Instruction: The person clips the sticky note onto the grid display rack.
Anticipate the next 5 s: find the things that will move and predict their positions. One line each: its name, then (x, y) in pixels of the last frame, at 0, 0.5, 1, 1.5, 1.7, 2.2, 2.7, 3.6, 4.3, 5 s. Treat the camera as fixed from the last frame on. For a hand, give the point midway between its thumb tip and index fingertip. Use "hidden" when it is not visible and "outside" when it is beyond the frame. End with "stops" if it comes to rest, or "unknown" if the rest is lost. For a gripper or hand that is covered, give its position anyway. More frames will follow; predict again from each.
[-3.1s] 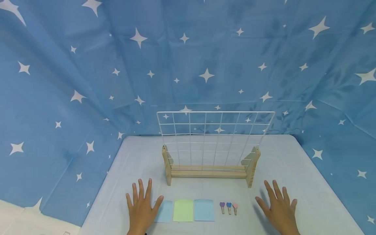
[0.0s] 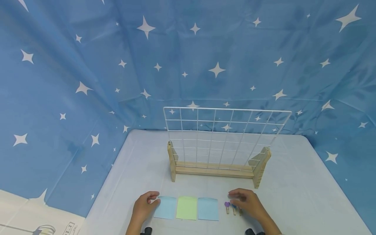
light blue sticky note: (165, 208) (165, 208) (166, 208) (165, 208) (165, 207) (164, 205) (164, 203) (165, 201) (165, 199) (166, 195)
purple heart clothespin: (227, 207) (227, 207) (228, 206) (228, 202) (228, 199) (230, 196) (232, 192) (231, 185) (231, 182) (230, 177)
left hand: (161, 199) (162, 201) (161, 201) (159, 201) (159, 200) (158, 197) (158, 196) (158, 195) (159, 192) (159, 188)
right hand: (232, 200) (229, 204) (230, 203) (232, 200) (232, 197) (233, 194) (235, 190) (233, 183) (234, 180) (232, 175)

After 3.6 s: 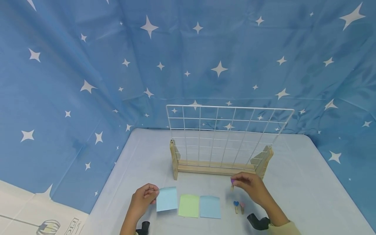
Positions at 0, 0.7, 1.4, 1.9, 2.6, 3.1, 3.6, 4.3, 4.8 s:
light blue sticky note: (167, 199) (167, 197) (168, 192) (170, 189) (172, 185) (171, 179) (173, 178) (174, 173) (177, 169)
purple heart clothespin: (233, 183) (233, 181) (231, 176) (231, 172) (229, 169) (226, 165) (225, 161) (222, 157) (220, 154)
left hand: (161, 193) (161, 190) (162, 186) (163, 182) (165, 177) (165, 172) (167, 169) (168, 165) (170, 160)
right hand: (235, 182) (235, 179) (234, 174) (234, 171) (231, 168) (229, 165) (229, 161) (226, 158) (224, 155)

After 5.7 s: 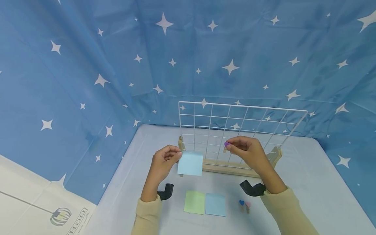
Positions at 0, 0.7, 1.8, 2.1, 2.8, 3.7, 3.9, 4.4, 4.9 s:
light blue sticky note: (190, 163) (193, 157) (195, 151) (195, 147) (198, 141) (200, 136) (201, 134) (202, 131) (202, 128)
purple heart clothespin: (226, 146) (223, 145) (223, 141) (221, 139) (219, 134) (217, 128) (216, 126) (218, 123) (214, 121)
left hand: (184, 154) (186, 148) (188, 142) (189, 138) (191, 133) (194, 126) (195, 125) (196, 121) (195, 119)
right hand: (230, 146) (226, 144) (227, 140) (225, 139) (222, 134) (221, 127) (221, 126) (222, 123) (220, 120)

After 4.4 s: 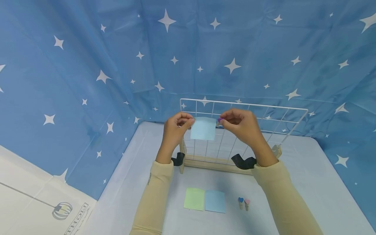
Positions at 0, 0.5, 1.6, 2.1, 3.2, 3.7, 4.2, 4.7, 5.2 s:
light blue sticky note: (203, 129) (203, 126) (204, 122) stops
purple heart clothespin: (219, 121) (215, 119) (207, 112) stops
left hand: (197, 119) (196, 117) (197, 115) (198, 115) (197, 116) (196, 117) (196, 120) (197, 125) (196, 134)
right hand: (224, 121) (221, 118) (212, 110) (209, 108) (216, 109) (221, 115) (222, 121) (225, 127) (228, 135)

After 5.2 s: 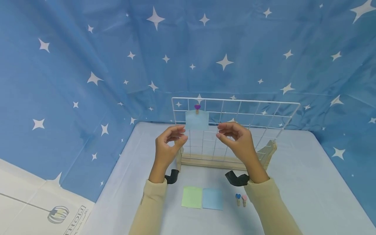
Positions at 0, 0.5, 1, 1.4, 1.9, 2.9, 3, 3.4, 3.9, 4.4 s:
left hand: (189, 132) (190, 137) (190, 143) (189, 148) (188, 155) (190, 164) (190, 165) (191, 168) (192, 174) (192, 178)
right hand: (221, 132) (227, 137) (229, 142) (233, 147) (237, 154) (241, 165) (242, 167) (245, 170) (246, 177) (245, 181)

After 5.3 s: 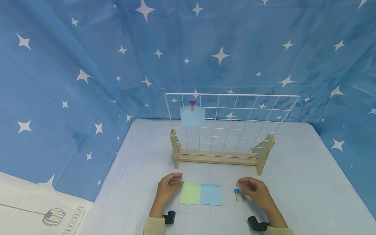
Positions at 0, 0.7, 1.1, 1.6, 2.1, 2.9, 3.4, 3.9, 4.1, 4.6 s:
light green sticky note: (190, 193) (191, 193) (190, 192) (190, 187) (193, 185) (196, 183) (199, 179) (201, 176) stops
blue heart clothespin: (237, 193) (237, 193) (238, 189) (240, 181) (241, 172) (242, 167) (245, 164) (247, 160) (247, 159) (245, 157)
left hand: (186, 180) (186, 185) (184, 184) (184, 179) (187, 176) (190, 172) (191, 172) (193, 169) (193, 168) (194, 166)
right hand: (242, 186) (241, 191) (242, 188) (244, 181) (245, 173) (246, 166) (248, 164) (249, 159) (248, 158) (248, 155)

